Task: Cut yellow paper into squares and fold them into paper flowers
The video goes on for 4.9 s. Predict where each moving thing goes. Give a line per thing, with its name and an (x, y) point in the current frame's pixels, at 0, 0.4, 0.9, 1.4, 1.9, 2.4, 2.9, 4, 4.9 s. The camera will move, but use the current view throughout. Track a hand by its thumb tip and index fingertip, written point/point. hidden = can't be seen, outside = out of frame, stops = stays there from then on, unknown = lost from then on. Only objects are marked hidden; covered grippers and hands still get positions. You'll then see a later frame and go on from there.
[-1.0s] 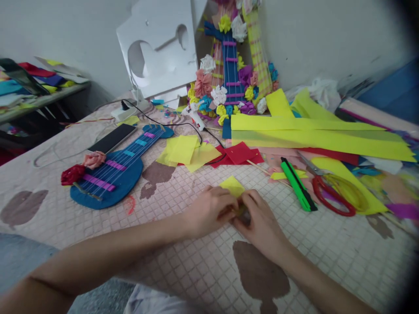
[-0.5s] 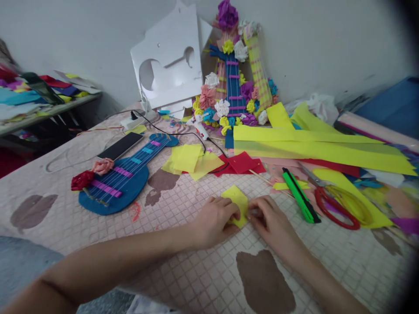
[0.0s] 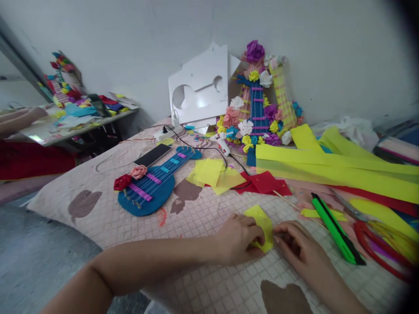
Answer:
left hand: (264, 257)/(262, 246) (259, 244)/(259, 240) (257, 242)/(257, 240) (256, 240)/(258, 240) (255, 238)/(256, 238) (247, 222)/(250, 209) (252, 214)/(251, 212) (245, 222)/(247, 209) (242, 221)/(244, 207)
right hand: (278, 238)/(274, 235) (277, 239)/(274, 236) (278, 238)/(274, 236) (277, 238)/(274, 235) (278, 238)/(274, 235) (279, 237)/(276, 235) (270, 215)/(269, 213) (293, 216)/(293, 203) (279, 244)/(276, 228)

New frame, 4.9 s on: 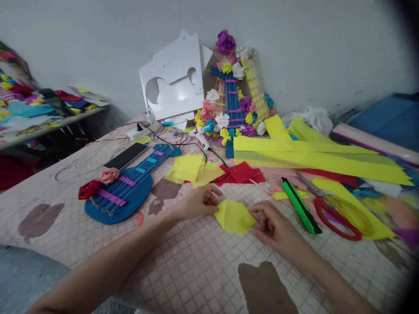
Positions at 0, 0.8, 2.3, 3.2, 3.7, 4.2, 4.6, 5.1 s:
left hand: (220, 212)/(223, 198) (221, 207)/(220, 197) (218, 223)/(218, 222) (218, 218)/(217, 221) (218, 218)/(216, 221) (219, 218)/(216, 220) (218, 217)/(215, 220) (222, 219)/(222, 220)
right hand: (255, 228)/(251, 214) (252, 227)/(247, 219) (251, 229)/(247, 228) (248, 224)/(250, 229) (248, 225)/(250, 231) (248, 224)/(250, 230) (248, 225)/(250, 230) (243, 222)/(245, 226)

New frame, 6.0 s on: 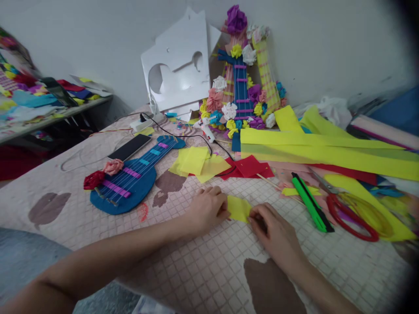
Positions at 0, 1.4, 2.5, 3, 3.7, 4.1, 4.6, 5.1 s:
yellow paper square: (238, 208) (242, 198) (250, 212) (250, 216) stops
left hand: (226, 213)/(224, 210) (241, 198)/(233, 199) (239, 212)/(236, 207) (227, 207)/(235, 205) (241, 211)/(238, 213) (240, 214)/(241, 212) (240, 218)/(241, 214) (239, 217)/(238, 219)
right hand: (253, 219)/(253, 220) (265, 205)/(265, 194) (261, 214)/(257, 194) (263, 214)/(251, 207) (272, 231)/(263, 231) (272, 229)/(265, 226) (273, 230)/(265, 229) (273, 230)/(268, 229)

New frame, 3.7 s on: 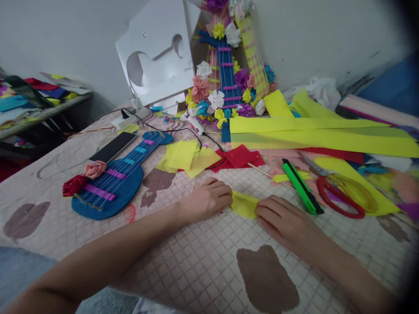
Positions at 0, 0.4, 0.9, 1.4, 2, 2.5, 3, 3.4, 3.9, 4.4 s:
right hand: (263, 219)/(255, 221) (263, 218)/(257, 216) (264, 219)/(256, 218) (265, 219)/(259, 218) (263, 216)/(263, 219) (261, 213)/(262, 219) (261, 212)/(262, 218) (260, 211)/(263, 217) (261, 211)/(261, 213) (261, 212)/(256, 211)

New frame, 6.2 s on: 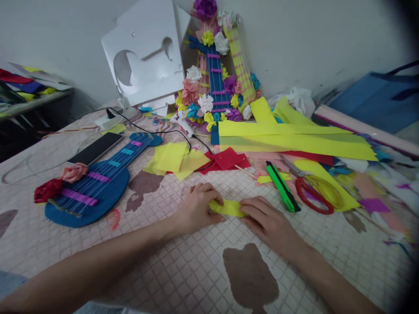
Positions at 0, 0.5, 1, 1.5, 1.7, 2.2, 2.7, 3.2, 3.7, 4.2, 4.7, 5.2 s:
yellow paper square: (229, 208) (231, 204) (229, 204) (229, 203) (229, 203) (229, 198) (226, 197) (226, 198) (223, 196) (222, 200) (221, 202) (219, 193)
left hand: (223, 218)/(222, 207) (218, 204)/(217, 207) (216, 198)/(215, 200) (214, 199)/(216, 200) (214, 199)/(215, 200) (223, 196)/(225, 198) (221, 196)/(220, 199) (220, 197)/(218, 200) (214, 192)/(214, 193) (218, 195)/(218, 197) (214, 198)/(216, 200) (207, 192)/(206, 195)
right hand: (246, 219)/(239, 215) (248, 208)/(242, 210) (246, 202)/(247, 206) (246, 203)/(246, 203) (247, 203)/(248, 205) (240, 199)/(236, 199) (233, 197)/(233, 201) (234, 204)/(238, 208) (238, 198)/(237, 204) (235, 201)/(234, 206) (234, 203)/(236, 209) (252, 196)/(251, 199)

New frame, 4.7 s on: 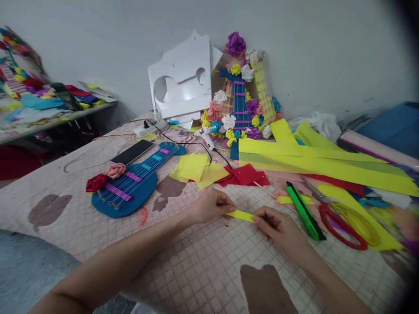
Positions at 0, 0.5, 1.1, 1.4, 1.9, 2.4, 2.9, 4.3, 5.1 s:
yellow paper square: (241, 215) (240, 207) (297, 197) (301, 198) (301, 200) (288, 200) stops
green utility knife: (305, 211) (305, 211) (302, 204) (339, 204) (301, 205) (304, 212) stops
yellow paper square: (213, 174) (213, 174) (213, 174) (213, 174) (213, 174) (213, 174) (217, 180) (236, 207) (237, 210)
left hand: (235, 211)/(236, 213) (228, 204)/(226, 207) (284, 195)/(283, 202) (280, 196)/(281, 197) (282, 196)/(281, 197) (233, 202)/(235, 199) (210, 194)/(211, 196) (228, 221)/(228, 222) (226, 222)/(226, 221)
right hand: (254, 219)/(255, 226) (273, 215)/(271, 218) (305, 217)/(312, 211) (329, 215)/(346, 217) (303, 218)/(310, 215) (276, 222)/(274, 224) (246, 218)/(241, 211) (249, 223)/(246, 228) (251, 229)/(249, 232)

